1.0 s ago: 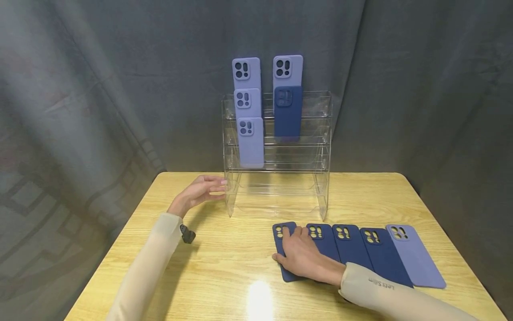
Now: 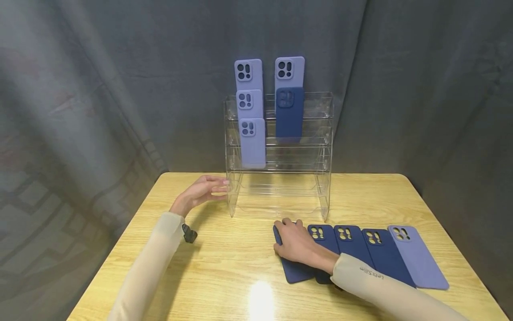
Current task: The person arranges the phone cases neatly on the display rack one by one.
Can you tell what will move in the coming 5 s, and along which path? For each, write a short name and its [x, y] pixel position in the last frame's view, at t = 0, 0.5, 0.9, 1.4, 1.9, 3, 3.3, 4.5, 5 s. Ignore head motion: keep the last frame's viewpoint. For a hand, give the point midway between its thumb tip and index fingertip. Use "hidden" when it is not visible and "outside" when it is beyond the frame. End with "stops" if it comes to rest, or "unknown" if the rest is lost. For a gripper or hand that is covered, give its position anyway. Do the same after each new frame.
navy blue phone case: [293, 252] [289, 241] [290, 215] [297, 171] [291, 137] [289, 140] stops
left hand: [228, 183] [229, 183] [229, 184] [229, 186] [229, 186] [230, 185] [229, 185] [224, 164] [235, 165]
right hand: [277, 235] [275, 219] [280, 191] [293, 146] [288, 114] [279, 123] [280, 123] [298, 162] [315, 203]

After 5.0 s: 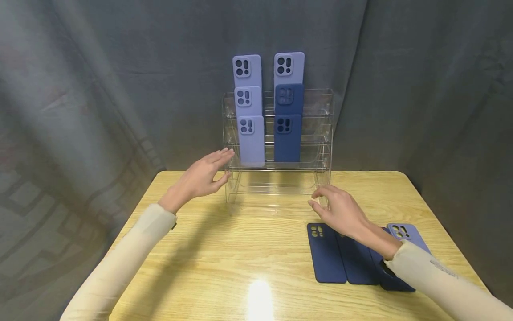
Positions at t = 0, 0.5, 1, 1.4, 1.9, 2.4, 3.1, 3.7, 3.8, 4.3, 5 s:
navy blue phone case: [326, 252] [326, 252] [326, 252] [326, 252] [326, 254] [326, 255] [317, 257] [297, 233] [294, 226] [279, 188] [260, 164]
right hand: [315, 202] [323, 229] [316, 245] [312, 240] [311, 237] [308, 238] [299, 237] [281, 209] [280, 202] [271, 168] [251, 144]

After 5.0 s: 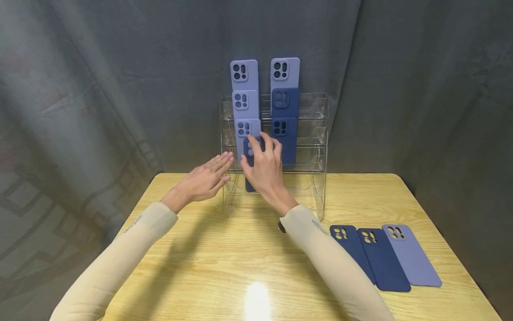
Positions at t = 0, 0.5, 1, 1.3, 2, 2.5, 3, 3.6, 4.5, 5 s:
right hand: [248, 146] [239, 144] [238, 147] [239, 147] [240, 152] [241, 152] [255, 157] [298, 178] [336, 223] [337, 236]

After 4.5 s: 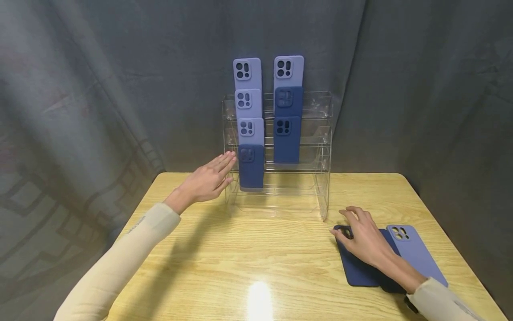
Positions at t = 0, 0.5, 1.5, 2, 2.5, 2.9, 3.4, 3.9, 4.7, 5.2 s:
navy blue phone case: [356, 255] [356, 255] [356, 255] [355, 258] [353, 260] [349, 248] [340, 226] [321, 200] [295, 165] [288, 159]
right hand: [340, 223] [341, 237] [338, 235] [335, 236] [333, 236] [332, 220] [328, 199] [315, 174] [292, 143] [280, 140]

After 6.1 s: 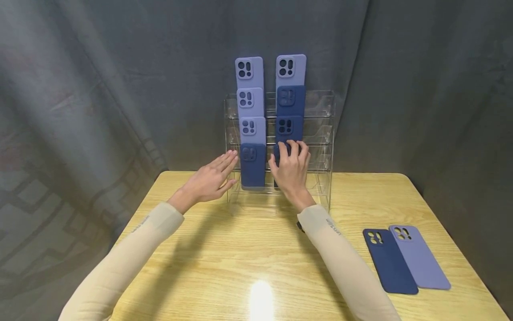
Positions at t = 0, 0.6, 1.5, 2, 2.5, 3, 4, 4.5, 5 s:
right hand: [279, 148] [279, 148] [295, 154] [325, 179] [347, 215] [365, 236] [371, 241] [372, 240] [368, 242]

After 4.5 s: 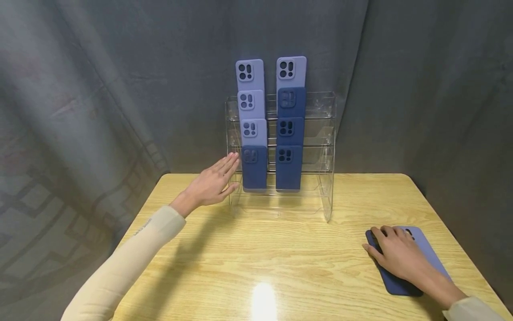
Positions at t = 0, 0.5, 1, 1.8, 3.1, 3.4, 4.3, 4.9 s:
navy blue phone case: [394, 262] [391, 264] [391, 265] [380, 255] [331, 217] [322, 208] [282, 188] [269, 183]
right hand: [374, 241] [370, 242] [369, 241] [362, 230] [322, 196] [312, 187] [273, 169] [258, 167]

